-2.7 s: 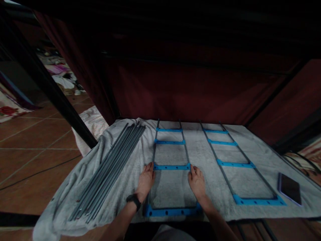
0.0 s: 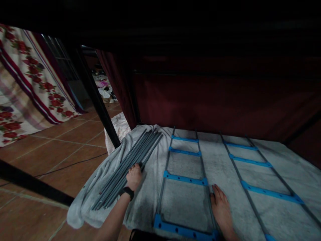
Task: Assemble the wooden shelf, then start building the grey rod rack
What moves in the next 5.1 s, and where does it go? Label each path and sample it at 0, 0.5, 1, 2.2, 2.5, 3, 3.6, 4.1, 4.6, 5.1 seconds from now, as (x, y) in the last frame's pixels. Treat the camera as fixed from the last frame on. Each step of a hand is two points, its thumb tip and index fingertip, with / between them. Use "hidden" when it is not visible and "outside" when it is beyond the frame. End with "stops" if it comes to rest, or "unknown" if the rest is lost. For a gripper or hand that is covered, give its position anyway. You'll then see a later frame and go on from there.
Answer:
grey metal rod: (137, 167) (173, 157) (255, 163) (237, 111) (232, 109) (221, 107) (223, 113) (225, 106) (215, 114) (216, 117)
left hand: (139, 171)/(139, 169) (167, 172)/(167, 174) (167, 163)/(169, 161) (159, 169)/(161, 164) (159, 169)/(161, 164) (160, 169)/(161, 164) (160, 169)/(161, 164) (159, 168)/(160, 163) (161, 170)/(164, 169) (167, 171)/(165, 169)
right hand: (212, 196)/(211, 187) (207, 182)/(205, 177) (244, 155)/(241, 161) (211, 126)/(211, 133) (208, 125)/(208, 132) (203, 121)/(207, 128) (205, 123)/(209, 130) (203, 130)/(206, 134) (205, 180)/(204, 176) (200, 177)/(200, 177)

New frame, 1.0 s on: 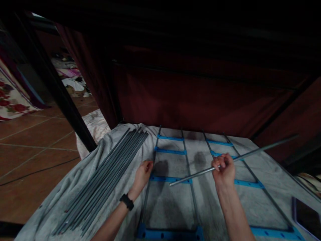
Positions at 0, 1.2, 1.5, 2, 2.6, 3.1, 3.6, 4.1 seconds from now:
grey metal rod: (233, 161) (219, 112) (215, 111) (205, 108) (207, 113) (209, 107) (200, 114) (201, 117)
left hand: (153, 166)/(155, 164) (143, 172)/(145, 167) (144, 172)/(146, 167) (144, 172)/(146, 167) (144, 172)/(146, 167) (143, 172)/(145, 166) (145, 173)/(149, 172) (152, 174)/(150, 172)
right hand: (226, 154)/(223, 159) (196, 126)/(196, 133) (194, 125)/(194, 132) (189, 121)/(192, 128) (190, 123)/(195, 130) (189, 130)/(191, 134) (190, 179)/(189, 175) (186, 176)/(185, 176)

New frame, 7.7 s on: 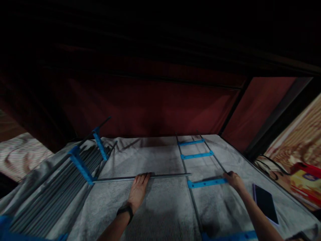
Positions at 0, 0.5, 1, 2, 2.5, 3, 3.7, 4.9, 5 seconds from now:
grey ladder frame with blue crossbars: (206, 174) (212, 182) (221, 200) (216, 196) (215, 194) (219, 196) (220, 196) hidden hidden
right hand: (225, 173)/(226, 176) (234, 179)/(235, 177) (245, 202)/(244, 197) (203, 188)/(202, 179) (195, 181)/(194, 178) (193, 178)/(197, 181) (195, 179)/(197, 181) unknown

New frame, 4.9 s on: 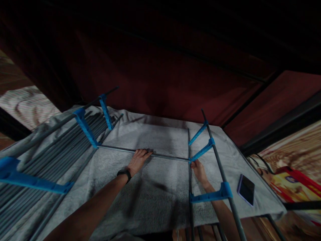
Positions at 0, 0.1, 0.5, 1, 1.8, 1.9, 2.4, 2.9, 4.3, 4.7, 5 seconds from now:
grey ladder frame with blue crossbars: (65, 152) (65, 152) (65, 152) (65, 152) (65, 152) (65, 152) (65, 152) (65, 152) (62, 158) (60, 154) (58, 156)
grey ladder frame with blue crossbars: hidden hidden (203, 174) (204, 175) (203, 167) stops
left hand: (145, 157)/(152, 153) (145, 157)/(152, 153) (145, 157)/(152, 153) (144, 157)/(152, 154) (143, 154)/(150, 150) (144, 154)/(150, 150) (129, 153)/(131, 151) (129, 153)/(132, 151) (93, 151)/(91, 149) (93, 148)/(92, 149) (90, 149)/(90, 152)

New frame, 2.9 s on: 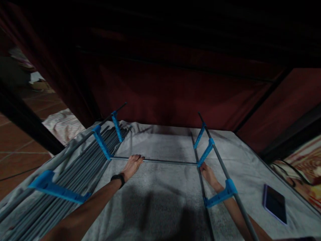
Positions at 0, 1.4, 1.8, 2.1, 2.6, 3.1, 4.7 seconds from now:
grey ladder frame with blue crossbars: (85, 163) (88, 168) (87, 164) (86, 166) (89, 165) (85, 176) (87, 177)
grey ladder frame with blue crossbars: (214, 176) (215, 175) (215, 175) (215, 175) (219, 174) (223, 179) (225, 176)
grey metal rod: (153, 161) (158, 162) (157, 162) (157, 163) (157, 162) (157, 166) (161, 167)
left hand: (142, 162)/(145, 160) (112, 161)/(110, 159) (112, 158)/(111, 160) (110, 159)/(109, 162) (113, 159)/(112, 163) (110, 164)/(109, 168) (112, 164)/(110, 167)

